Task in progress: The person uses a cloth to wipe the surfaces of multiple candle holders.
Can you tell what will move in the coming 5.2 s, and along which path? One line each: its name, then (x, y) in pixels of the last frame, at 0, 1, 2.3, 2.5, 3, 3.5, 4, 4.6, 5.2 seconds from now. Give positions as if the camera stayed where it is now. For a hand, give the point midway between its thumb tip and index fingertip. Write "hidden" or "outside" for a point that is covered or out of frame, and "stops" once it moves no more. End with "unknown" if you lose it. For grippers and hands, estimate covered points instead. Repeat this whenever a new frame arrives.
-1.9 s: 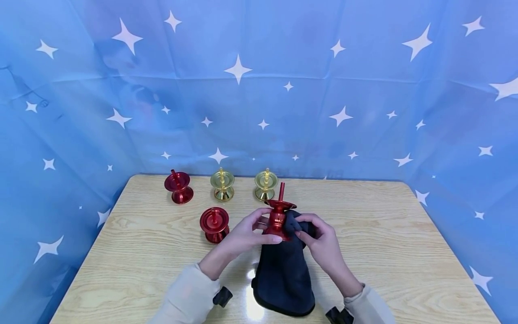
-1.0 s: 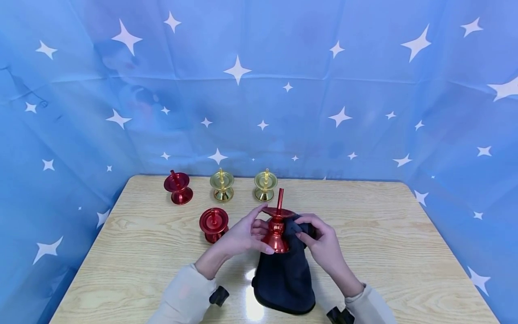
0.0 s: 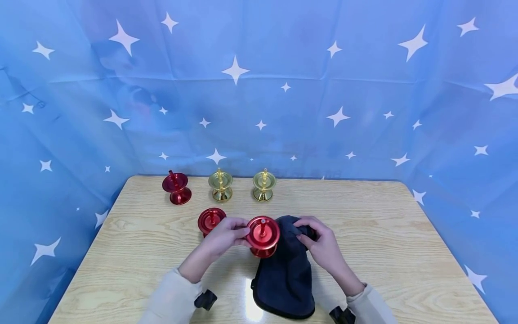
red metal candle holder: (263, 237) (199, 276) (204, 278) stops
red metal candle holder: (211, 221) (211, 221) (211, 221) (214, 225) (209, 209) (228, 195) (252, 194) (268, 215) (268, 219)
dark gray cloth: (286, 271) (287, 269) (288, 269) (288, 269) (288, 269) (287, 269) (287, 268) (304, 240) (285, 241)
left hand: (258, 230) (199, 267) (209, 224) (209, 223) (207, 206) (225, 190) (250, 189) (267, 212) (270, 213)
right hand: (302, 231) (314, 231) (313, 233) (314, 234) (313, 233) (311, 233) (311, 231) (324, 207) (300, 217)

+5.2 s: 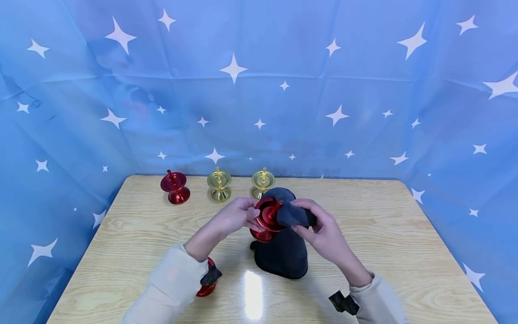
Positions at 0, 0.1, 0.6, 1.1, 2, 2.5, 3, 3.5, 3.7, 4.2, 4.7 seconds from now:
left hand: (269, 213) (269, 213) (270, 214) (274, 220) (277, 220) (277, 218) (278, 218) (277, 216) (278, 218) (277, 220) (275, 216)
right hand: (299, 216) (296, 219) (290, 216) (285, 218) (288, 218) (289, 219) (288, 223) (290, 223) (290, 222) (291, 221) (298, 217)

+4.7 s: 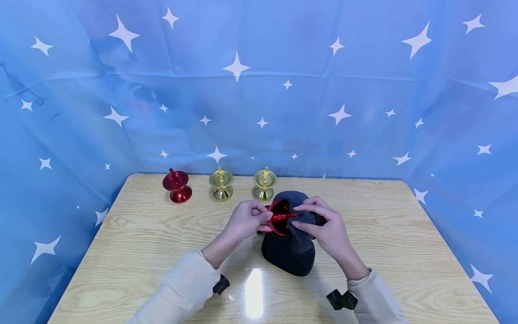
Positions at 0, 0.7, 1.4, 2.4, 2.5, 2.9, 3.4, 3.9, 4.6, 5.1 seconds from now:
dark gray cloth: (291, 240) (290, 240) (289, 240) (291, 243) (291, 244) (292, 245) (292, 245) (290, 244) (286, 243) (291, 254)
right hand: (300, 216) (304, 213) (291, 222) (297, 218) (298, 218) (301, 217) (313, 207) (301, 224) (298, 229) (301, 223)

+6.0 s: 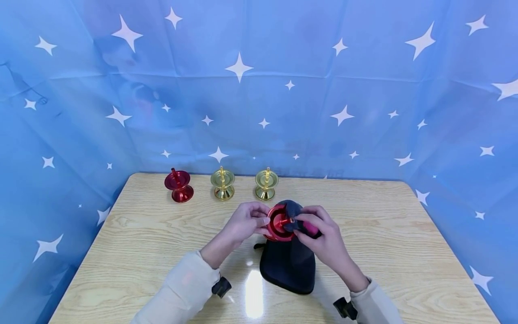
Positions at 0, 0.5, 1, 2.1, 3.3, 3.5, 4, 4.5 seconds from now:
red metal candle holder: (279, 223) (280, 228) (276, 224) (279, 234) (275, 240) (276, 233) (273, 216) (278, 232)
dark gray cloth: (290, 255) (291, 256) (286, 260) (285, 263) (281, 265) (282, 262) (278, 261) (282, 261)

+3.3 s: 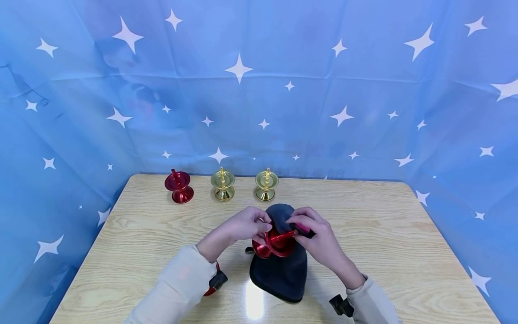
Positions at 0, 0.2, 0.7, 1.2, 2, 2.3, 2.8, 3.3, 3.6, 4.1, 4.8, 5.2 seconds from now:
red metal candle holder: (275, 240) (276, 234) (273, 216) (278, 233) (272, 215) (273, 217) (271, 216) (269, 224) (270, 218) (273, 211) (280, 206) (282, 209)
dark gray cloth: (281, 265) (282, 263) (278, 261) (282, 262) (279, 260) (279, 259) (279, 259) (279, 263) (282, 254) (278, 263) (282, 257) (285, 258)
left hand: (278, 227) (276, 223) (272, 214) (277, 225) (273, 211) (278, 214) (270, 213) (273, 217) (271, 209) (272, 200) (280, 203) (284, 212)
right hand: (296, 229) (297, 225) (296, 228) (300, 224) (296, 227) (299, 227) (295, 227) (296, 228) (307, 217) (297, 226) (307, 216) (308, 213)

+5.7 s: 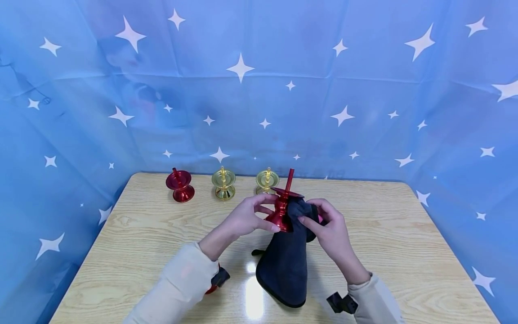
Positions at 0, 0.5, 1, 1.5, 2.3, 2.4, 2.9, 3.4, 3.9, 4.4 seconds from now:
right hand: (308, 211) (309, 212) (303, 216) (308, 215) (310, 216) (311, 216) (308, 219) (308, 218) (307, 217) (300, 220)

